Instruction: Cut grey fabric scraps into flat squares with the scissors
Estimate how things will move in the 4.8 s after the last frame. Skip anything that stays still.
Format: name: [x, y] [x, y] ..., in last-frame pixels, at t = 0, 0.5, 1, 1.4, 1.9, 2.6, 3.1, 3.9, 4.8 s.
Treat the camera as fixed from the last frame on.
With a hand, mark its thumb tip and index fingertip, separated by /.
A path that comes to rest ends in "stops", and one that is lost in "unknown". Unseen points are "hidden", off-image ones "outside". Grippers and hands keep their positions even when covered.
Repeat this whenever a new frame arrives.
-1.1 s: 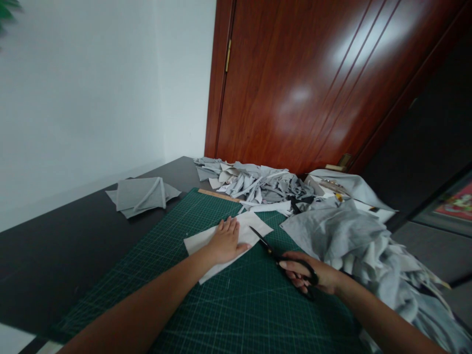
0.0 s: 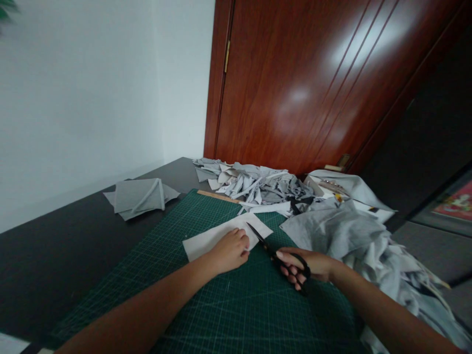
black scissors: [276, 257] [268, 249] [267, 250] [267, 248] [263, 243] [261, 243] [267, 242] [290, 247] [291, 285]
light grey fabric piece: [223, 245] [223, 245] [224, 246] [224, 246] [224, 246] [224, 245] [219, 246] [238, 229] [236, 217]
small light grey fabric offcut: hidden hidden hidden hidden hidden hidden [264, 223] [282, 230] [282, 231]
left hand: [247, 253]/[247, 250] [247, 250]/[247, 253] [239, 236]/[235, 223] [239, 236]/[236, 223] [239, 236]/[235, 223] [239, 236]/[235, 223] [253, 263]/[247, 238] [229, 240]/[236, 249] [239, 235]/[241, 238]
right hand: [275, 252]/[282, 267] [266, 242]/[269, 256] [265, 246]/[271, 257] [265, 240]/[268, 253] [259, 241]/[265, 250] [257, 235]/[262, 248] [266, 234]/[270, 245] [296, 242]/[286, 252] [298, 284]/[296, 302]

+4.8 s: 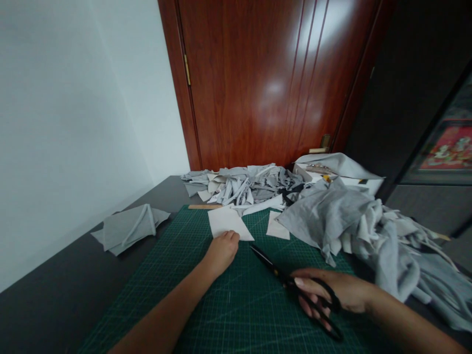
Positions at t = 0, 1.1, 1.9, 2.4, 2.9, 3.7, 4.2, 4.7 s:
black scissors: [289, 282] [270, 267] [268, 265] [268, 268] [268, 270] [275, 275] [272, 270] [269, 264]
light grey fabric piece: [229, 224] [227, 228] [227, 229] [228, 229] [227, 229] [228, 229] [231, 234] [233, 237]
left hand: [235, 242]/[238, 245] [239, 245]/[242, 247] [239, 245]/[242, 247] [239, 246]/[242, 248] [238, 246]/[242, 249] [239, 247]/[242, 250] [244, 255]/[247, 256] [246, 259]/[249, 259]
right hand: [294, 280]/[298, 298] [267, 251]/[276, 277] [265, 256]/[277, 276] [265, 262]/[277, 280] [264, 264]/[277, 282] [273, 265]/[277, 282] [271, 258]/[276, 279] [265, 251]/[271, 273]

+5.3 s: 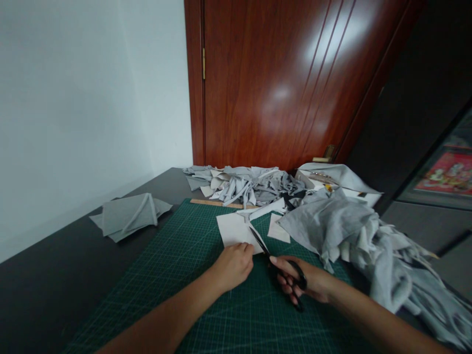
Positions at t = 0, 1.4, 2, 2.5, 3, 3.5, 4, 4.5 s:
black scissors: [272, 264] [278, 266] [277, 266] [278, 265] [280, 265] [280, 272] [276, 271] [275, 273]
light grey fabric piece: [238, 234] [246, 252] [247, 257] [249, 255] [249, 255] [249, 262] stops
left hand: [248, 257]/[250, 259] [259, 273]/[260, 271] [242, 239]/[253, 237] [246, 224]/[255, 222] [247, 211]/[252, 210] [249, 247]/[245, 233] stops
right hand: [270, 256]/[278, 274] [277, 255]/[286, 277] [277, 255]/[283, 279] [283, 254]/[281, 278] [286, 252]/[279, 273] [283, 265]/[286, 290] [273, 268]/[280, 286] [271, 269]/[276, 288]

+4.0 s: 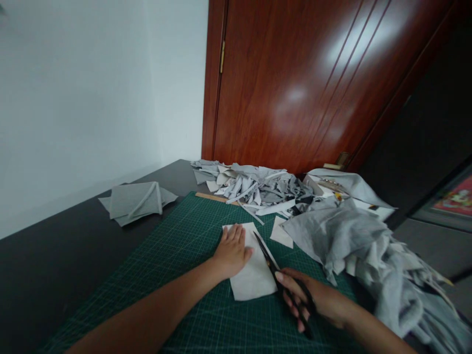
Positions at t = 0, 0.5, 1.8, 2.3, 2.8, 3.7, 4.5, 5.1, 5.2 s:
light grey fabric piece: [248, 264] [248, 263] [247, 263] [247, 263] [248, 263] [247, 263] [229, 243] [232, 244] [233, 245]
right hand: [276, 272]/[280, 291] [273, 272]/[276, 292] [272, 271]/[277, 289] [271, 270]/[275, 288] [270, 269]/[275, 287] [271, 268]/[278, 287] [284, 265]/[293, 289] [283, 266]/[285, 286] [284, 268]/[287, 289]

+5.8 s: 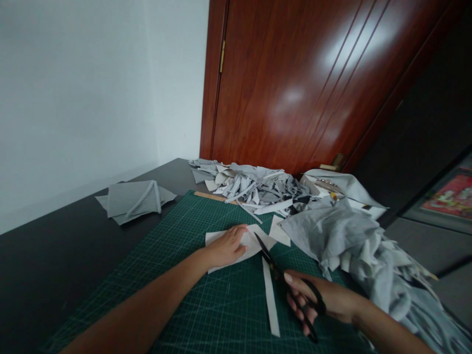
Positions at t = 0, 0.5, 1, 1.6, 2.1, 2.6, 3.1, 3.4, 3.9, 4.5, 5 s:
black scissors: [282, 277] [278, 273] [279, 275] [279, 277] [279, 279] [278, 280] [277, 271] [272, 264] stops
L-shaped fabric offcut: [270, 295] [270, 295] [270, 295] [270, 295] [270, 295] [270, 295] [267, 297] [262, 292] [260, 291] [259, 287] [258, 284]
right hand: [284, 274]/[288, 294] [278, 269]/[280, 290] [281, 269]/[281, 289] [281, 273]/[283, 291] [281, 276]/[286, 293] [280, 277]/[284, 293] [277, 264]/[281, 284] [271, 256]/[277, 274] [271, 259]/[276, 276] [268, 260]/[275, 277] [271, 252]/[279, 273]

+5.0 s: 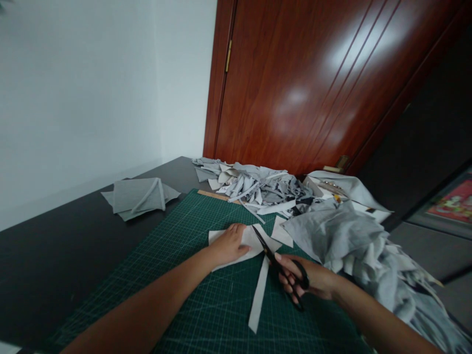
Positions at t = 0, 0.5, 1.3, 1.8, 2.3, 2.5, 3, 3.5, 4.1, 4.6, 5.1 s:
black scissors: [276, 263] [270, 254] [304, 257] [282, 275] [281, 284] [273, 272] [267, 265] [269, 266] [268, 266] [266, 265] [266, 262]
light grey fabric piece: [238, 245] [235, 246] [231, 241] [234, 224] [234, 223] [234, 223] [235, 225] stops
small light grey fabric offcut: [282, 232] [282, 232] [295, 231] stops
L-shaped fabric offcut: [261, 283] [255, 273] [284, 257] [291, 256] stops
left hand: [248, 249]/[248, 233] [248, 249]/[249, 232] [243, 253]/[252, 250] [237, 238]/[238, 235] [237, 238]/[239, 237] [237, 238]/[239, 237] [240, 240]/[243, 240] [241, 242]/[245, 240] [236, 233]/[233, 221] stops
right hand: [275, 252]/[282, 273] [268, 245]/[275, 263] [304, 255]/[308, 272] [289, 271]/[292, 291] [286, 279]/[287, 299] [278, 264]/[281, 287] [270, 249]/[270, 281] [271, 254]/[273, 283] [267, 257]/[267, 282] [264, 257]/[266, 277] [262, 256]/[266, 274]

